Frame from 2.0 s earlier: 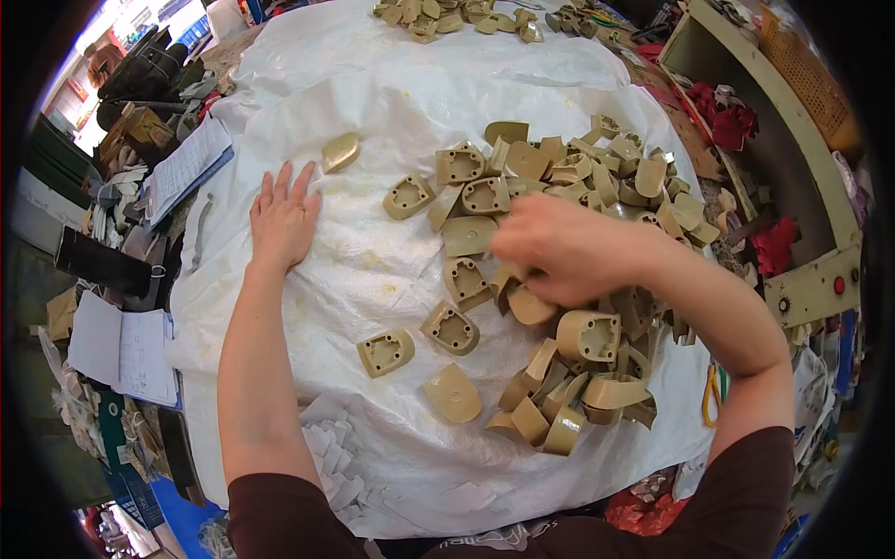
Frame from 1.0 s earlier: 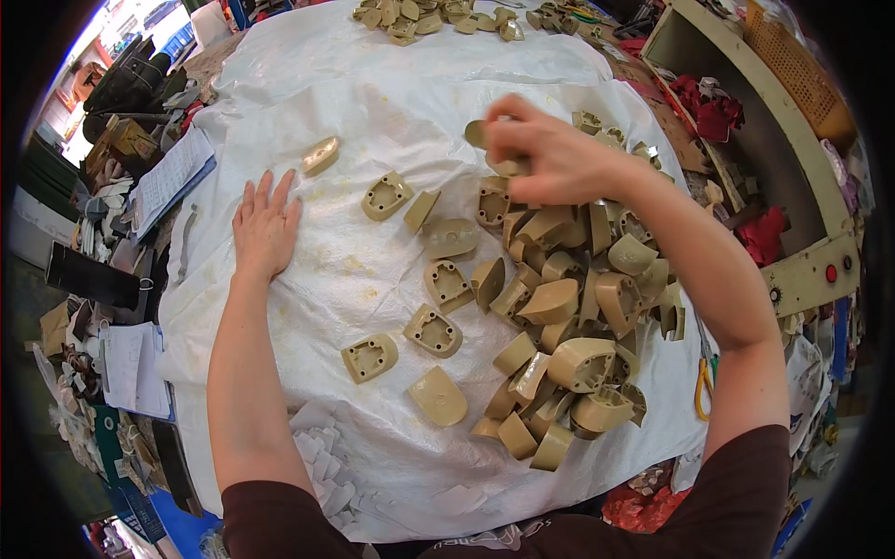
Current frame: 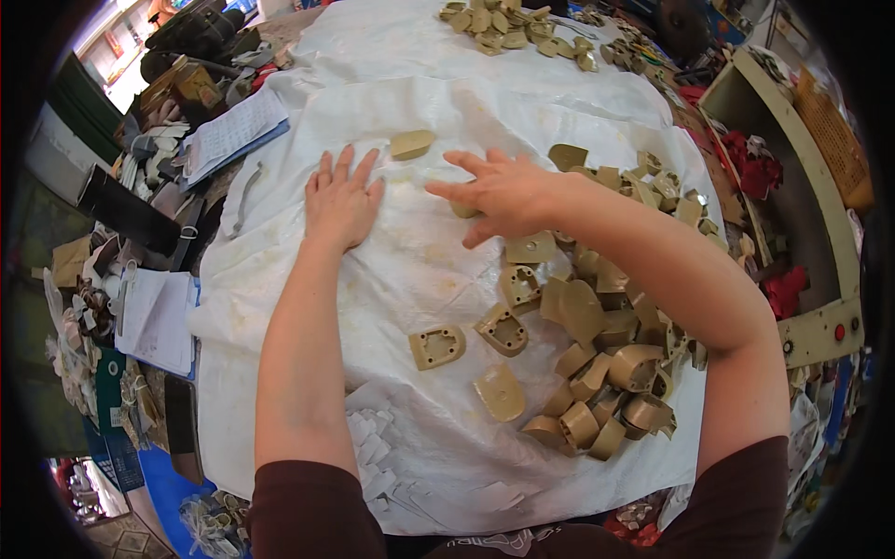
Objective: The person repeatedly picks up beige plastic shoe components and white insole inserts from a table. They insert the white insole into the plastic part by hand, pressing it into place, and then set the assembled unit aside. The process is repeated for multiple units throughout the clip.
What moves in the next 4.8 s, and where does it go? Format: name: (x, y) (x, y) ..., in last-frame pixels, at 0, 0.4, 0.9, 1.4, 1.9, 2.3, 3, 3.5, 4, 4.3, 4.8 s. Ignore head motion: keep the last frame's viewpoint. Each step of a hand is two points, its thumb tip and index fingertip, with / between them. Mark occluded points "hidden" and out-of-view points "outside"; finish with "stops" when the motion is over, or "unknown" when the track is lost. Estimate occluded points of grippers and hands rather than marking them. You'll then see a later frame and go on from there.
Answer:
beige plastic heel block: (411, 144) (411, 144) (403, 147) (525, 87) hidden hidden hidden hidden hidden hidden hidden
beige plastic heel block: (530, 247) (530, 247) (530, 247) (530, 247) (505, 265) (499, 258) (545, 248) (545, 248) (545, 248) (512, 231) hidden
beige plastic heel block: (520, 286) (520, 286) (520, 286) (520, 286) (520, 286) (520, 286) (520, 286) (520, 286) (520, 286) (498, 287) hidden
right hand: (464, 230)/(437, 191) (477, 192)/(462, 179) (414, 167)/(403, 133) (477, 66)/(479, 59) (536, 274)/(500, 247) (535, 267)/(514, 246) (588, 242)/(587, 213) (672, 415)/(670, 322) (582, 296)/(562, 233) (503, 308)/(487, 276) (594, 336)/(584, 328)

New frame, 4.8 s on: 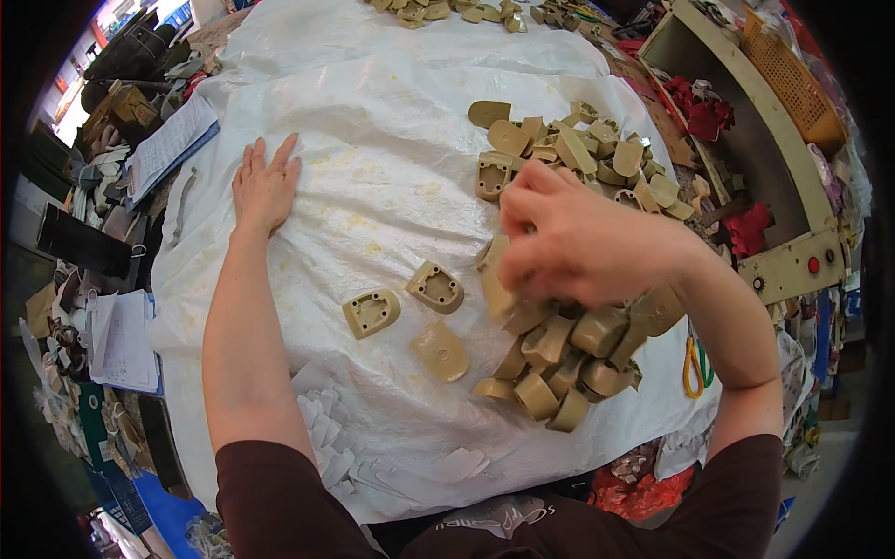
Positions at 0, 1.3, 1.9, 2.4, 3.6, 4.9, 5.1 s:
beige plastic heel block: (371, 313) (397, 340) (392, 341) (394, 339) hidden hidden hidden
right hand: (531, 287)/(519, 279) (448, 395)/(438, 384) (461, 345)/(455, 335) (434, 385)/(405, 371) (470, 249)/(475, 229) (640, 257)/(665, 214) (679, 241)/(681, 225)

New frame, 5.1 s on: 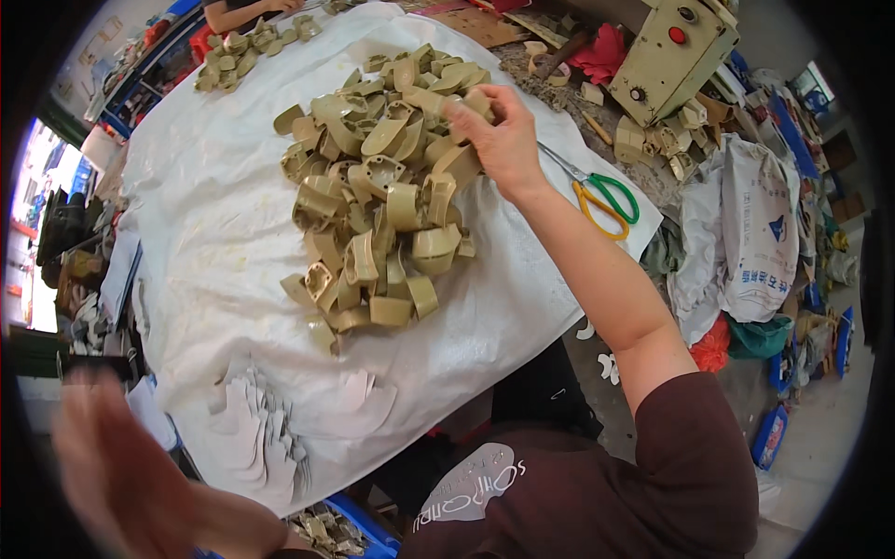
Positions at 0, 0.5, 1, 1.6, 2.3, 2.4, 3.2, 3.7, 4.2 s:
beige plastic heel block: hidden (500, 207) (508, 209) (536, 274) (528, 275) stops
right hand: (448, 108)/(465, 94) (483, 163)/(478, 146) (499, 232)/(501, 218) (497, 333)/(488, 319) (506, 288)/(500, 269) (507, 297)/(498, 278) stops

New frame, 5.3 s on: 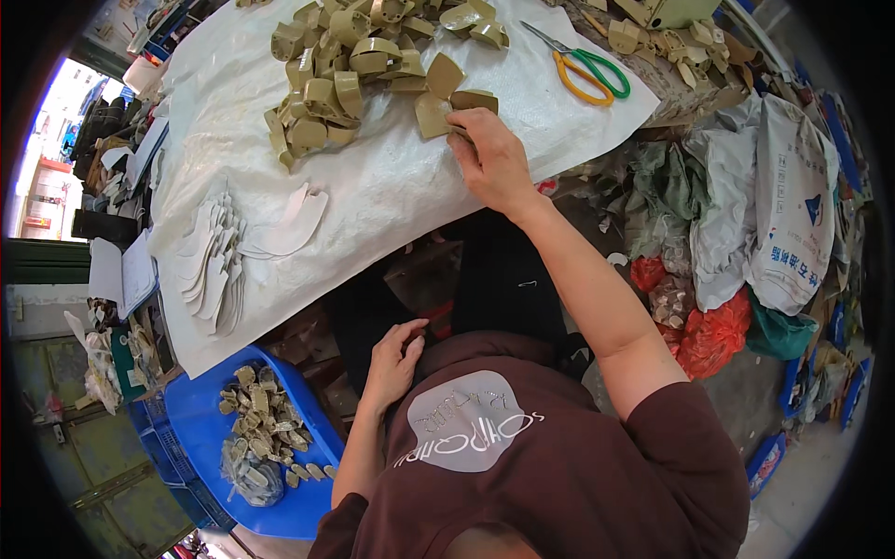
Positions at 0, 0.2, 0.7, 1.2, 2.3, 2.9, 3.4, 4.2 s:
beige plastic heel block: (432, 116) (432, 116) (432, 116) (432, 116) (432, 116) (432, 116) (399, 173) (340, 260)
white curved insert strip: hidden hidden hidden hidden (295, 254) (298, 250) (327, 253) (316, 260)
left hand: (420, 339)/(424, 322) (419, 341)/(422, 323) (382, 331)/(381, 310) (365, 265)/(360, 229) (318, 291)/(310, 269) (345, 285)/(333, 253) (321, 265)/(331, 237) (315, 273)/(340, 236)
right hand: (455, 139)/(455, 119) (457, 137)/(456, 117) (468, 120)/(467, 99) (415, 158)/(408, 115) (332, 230)/(315, 221) (365, 232)/(347, 224) (418, 198)/(394, 161) (363, 254)/(337, 234)

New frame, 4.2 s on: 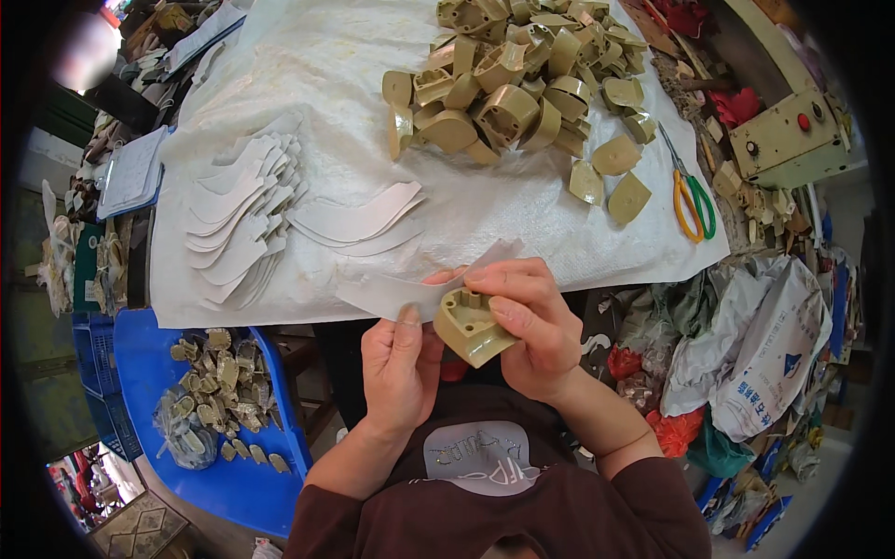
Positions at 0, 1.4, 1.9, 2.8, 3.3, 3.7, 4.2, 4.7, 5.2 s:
beige plastic heel block: (473, 327) (462, 303) (465, 323) (444, 316) (462, 324) (464, 352) (422, 319) (474, 343) (466, 329)
white curved insert strip: (413, 295) (439, 308) (451, 332) (422, 318) (449, 333) (448, 310) (447, 279) (490, 322) (476, 318)
left hand: (407, 311)/(444, 275) (436, 322)/(435, 293) (454, 345)/(447, 308) (413, 318)/(421, 299) (442, 334)/(440, 310) (467, 345)/(446, 337) (425, 341)/(418, 342) (460, 365)/(463, 364) (453, 347)/(453, 352)
right hand: (478, 315)/(489, 301) (479, 325)/(463, 311) (470, 337)/(464, 311) (465, 336)/(450, 313) (464, 338)/(459, 314) (466, 356)/(455, 340) (462, 389)/(475, 330) (525, 321)/(494, 311) (515, 321)/(470, 309)

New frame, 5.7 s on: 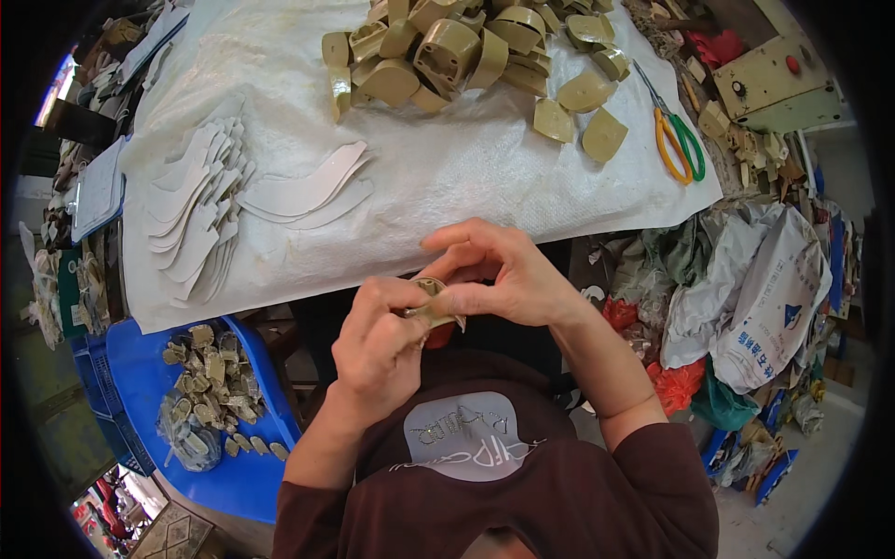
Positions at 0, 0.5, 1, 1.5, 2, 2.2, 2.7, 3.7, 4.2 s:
beige plastic heel block: (431, 298) (426, 290) (429, 293) (431, 311) (452, 335) (446, 338) (414, 297) (443, 309) (443, 298)
white curved insert strip: (445, 305) (440, 285) (429, 273) (410, 294) (428, 320) (419, 307) (399, 277) (442, 328) (443, 267)
left hand: (433, 318)/(420, 327) (431, 306)/(412, 299) (441, 313)/(417, 309) (408, 306)/(418, 232) (402, 333)/(413, 235) (406, 318)/(398, 231) (388, 291)/(383, 233) (438, 321)/(427, 265) (457, 300)/(421, 285)
right hand: (444, 302)/(423, 246) (435, 292)/(441, 275) (457, 317)/(443, 245) (437, 350)/(423, 274) (427, 283)/(426, 299) (421, 308)/(418, 304) (444, 304)/(405, 249) (454, 270)/(445, 274) (465, 267)/(434, 250)

